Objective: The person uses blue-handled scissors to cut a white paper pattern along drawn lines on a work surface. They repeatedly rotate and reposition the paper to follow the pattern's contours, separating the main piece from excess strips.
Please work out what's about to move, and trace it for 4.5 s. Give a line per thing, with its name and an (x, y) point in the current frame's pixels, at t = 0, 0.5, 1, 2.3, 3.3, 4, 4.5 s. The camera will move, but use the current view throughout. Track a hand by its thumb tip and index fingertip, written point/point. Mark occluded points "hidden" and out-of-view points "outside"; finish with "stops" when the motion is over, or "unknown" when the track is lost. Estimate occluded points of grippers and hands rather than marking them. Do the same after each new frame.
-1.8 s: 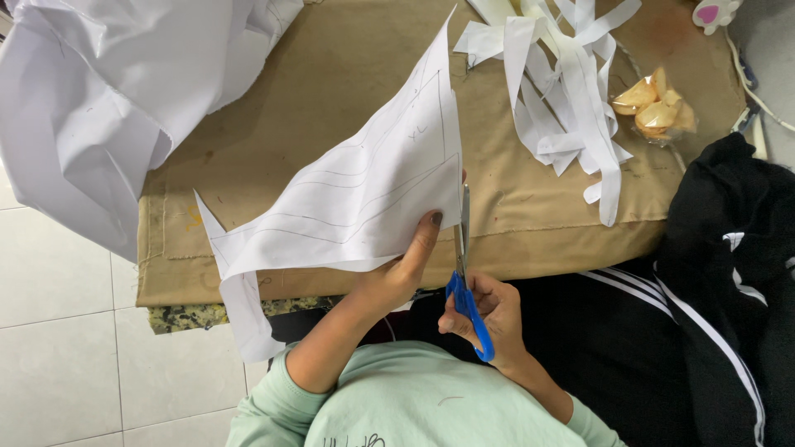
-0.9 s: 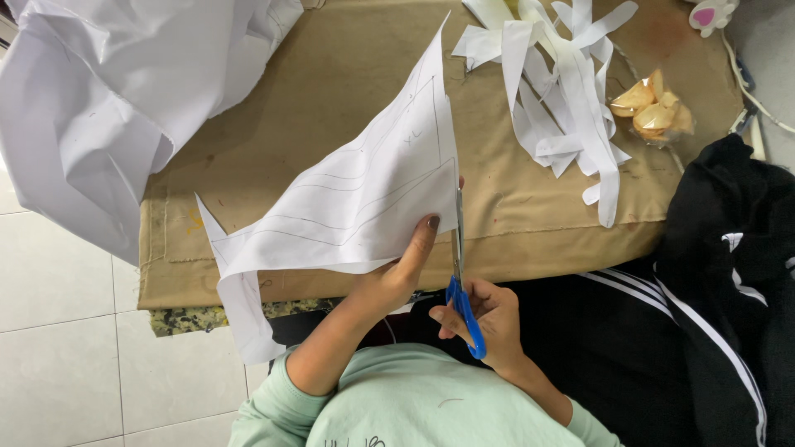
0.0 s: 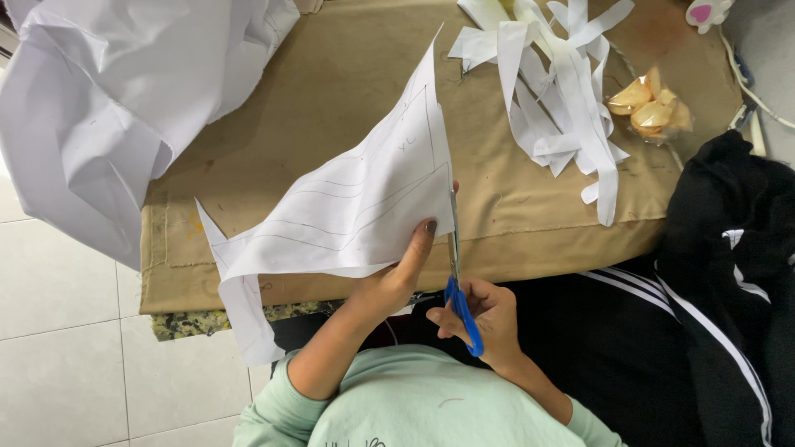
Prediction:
blue-handled scissors: (453, 271) (460, 266) (460, 268) (464, 264) (499, 253) (525, 225) (477, 220)
white pattern piece with drawn lines: (355, 201) (363, 215) (364, 220) (373, 222) (346, 135) (378, 191) (381, 206)
left hand: (438, 231)/(447, 192) (446, 233)/(439, 228) (457, 239)/(445, 240) (458, 253)/(444, 252) (389, 143)/(405, 115) (372, 280)/(345, 234) (400, 339)/(403, 274)
right hand: (431, 321)/(454, 321) (431, 316)/(452, 316) (434, 317)/(453, 316) (435, 313)/(455, 316) (482, 293)/(471, 296) (479, 265)/(492, 265) (446, 268)/(472, 252)

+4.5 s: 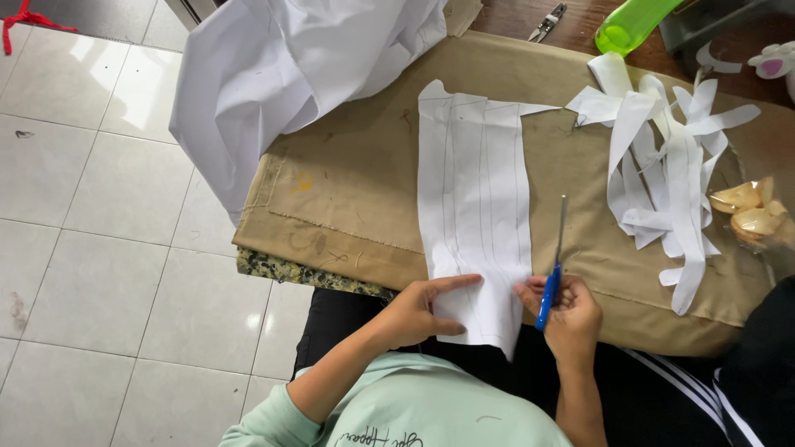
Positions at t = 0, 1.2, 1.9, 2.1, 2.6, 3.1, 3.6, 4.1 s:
blue-handled scissors: (558, 261) (533, 347) (528, 338) (528, 338) (526, 337) stops
white pattern piece with drawn lines: (475, 217) (510, 186) (511, 198) stops
left hand: (462, 343)/(480, 285) (484, 266)/(501, 204) (499, 285)/(520, 221) (503, 287)/(524, 222) (500, 287)/(522, 222) (503, 288)/(518, 218) stops
right hand: (514, 296)/(542, 289) (530, 406)/(544, 401) (520, 391)/(539, 396) (517, 390)/(538, 395) (516, 389)/(534, 393) (512, 388)/(534, 397) stops

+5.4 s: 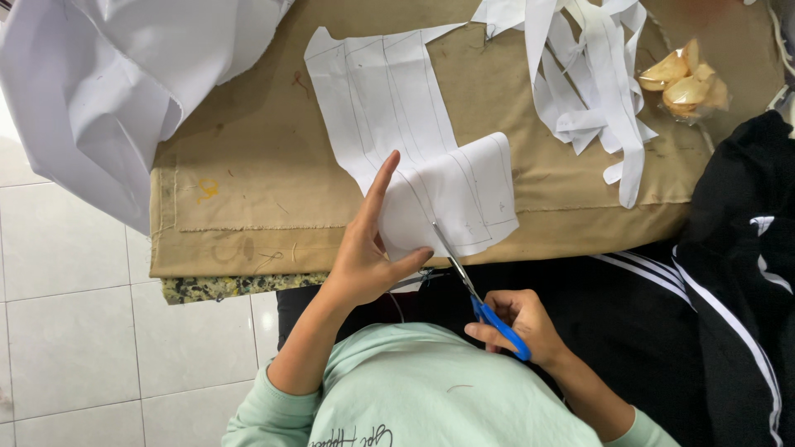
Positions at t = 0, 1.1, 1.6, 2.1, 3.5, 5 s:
white pattern piece with drawn lines: (414, 151) (418, 156) (418, 156) (419, 159) (422, 163) (426, 169)
left hand: (427, 257)/(395, 164) (435, 268)/(407, 178) (435, 270)/(408, 181) (428, 248)/(387, 174) (427, 260)/(406, 194) (423, 243)/(410, 182)
right hand: (466, 334)/(488, 338) (459, 327)/(478, 335) (457, 324)/(476, 334) (452, 324)/(472, 335) (456, 329)/(475, 338) (469, 336)/(481, 340)

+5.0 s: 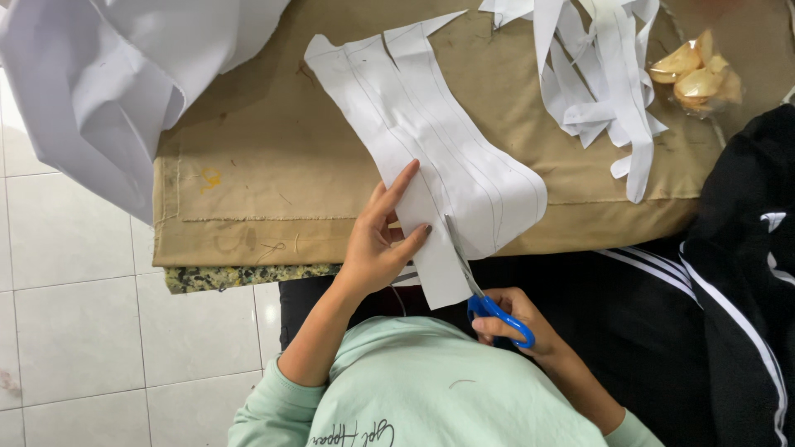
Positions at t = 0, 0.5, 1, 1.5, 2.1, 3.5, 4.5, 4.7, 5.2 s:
blue-handled scissors: (473, 284) (474, 281) (472, 282) (471, 283) (470, 283) (468, 278) (463, 273) (462, 272) (454, 274)
left hand: (426, 235)/(414, 172) (433, 246)/(415, 181) (433, 248)/(412, 182) (435, 250)/(414, 182) (431, 250)/(412, 185) (434, 261)/(414, 195) (432, 262)/(413, 198) (432, 263)/(412, 199) (414, 223)/(393, 167)
right hand: (471, 330)/(483, 334) (467, 326)/(479, 329) (467, 324)/(482, 330) (468, 325)/(482, 332) (467, 324)/(481, 334) (461, 319)/(479, 329) (458, 317)/(479, 327) (456, 317)/(477, 329) (450, 318)/(471, 329)

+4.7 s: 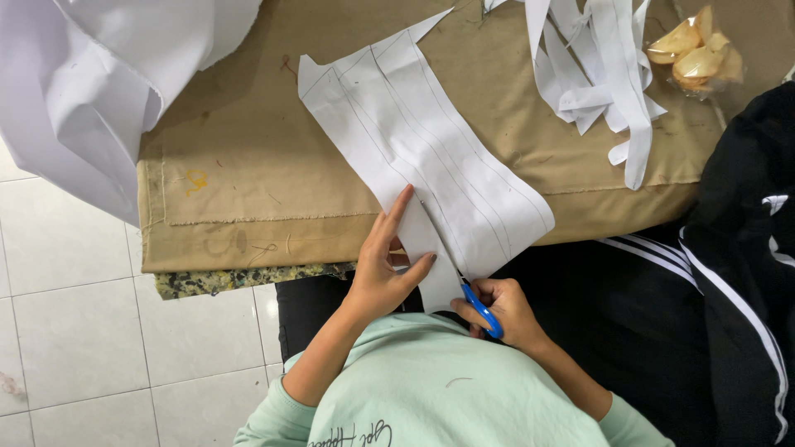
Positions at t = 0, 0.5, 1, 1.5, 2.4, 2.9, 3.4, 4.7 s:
blue-handled scissors: (457, 268) (449, 270) (449, 264) (448, 264) (447, 264) (447, 263) (447, 256) (440, 282)
white pattern piece with drawn lines: (429, 164) (422, 163) (424, 162) (422, 162) (423, 163) (424, 164) (426, 167) (417, 177)
left hand: (426, 261)/(403, 197) (406, 221)/(382, 164) (414, 228)/(380, 167) (414, 230)/(381, 170) (412, 231)/(381, 172) (415, 237)/(385, 177) (420, 241)/(390, 183) (382, 198)/(349, 144)
right hand: (452, 314)/(474, 325) (446, 315)/(468, 325) (447, 312)/(466, 322) (447, 308)/(468, 322) (443, 308)/(468, 319) (442, 309)/(467, 321) (440, 297)/(462, 310) (442, 326)/(468, 331)

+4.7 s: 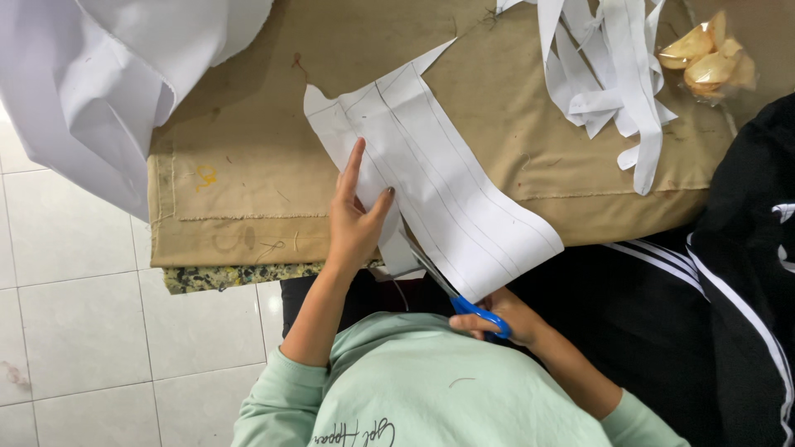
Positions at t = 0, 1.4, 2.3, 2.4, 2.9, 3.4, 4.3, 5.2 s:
blue-handled scissors: (445, 286) (445, 274) (453, 279) (450, 279) (442, 271) stops
left hand: (388, 201)/(357, 147) (395, 225)/(382, 176) (396, 238)/(371, 170) (393, 238)/(372, 172) (416, 243)/(376, 176) (415, 249)/(377, 186) (414, 250)/(377, 186) (419, 249)/(380, 180)
right hand: (446, 329)/(473, 334) (449, 320)/(468, 323) (465, 318)/(482, 331) (461, 318)/(478, 330) (452, 316)/(458, 322) (440, 316)/(452, 316) (439, 313)/(457, 321) (435, 311)/(458, 322)

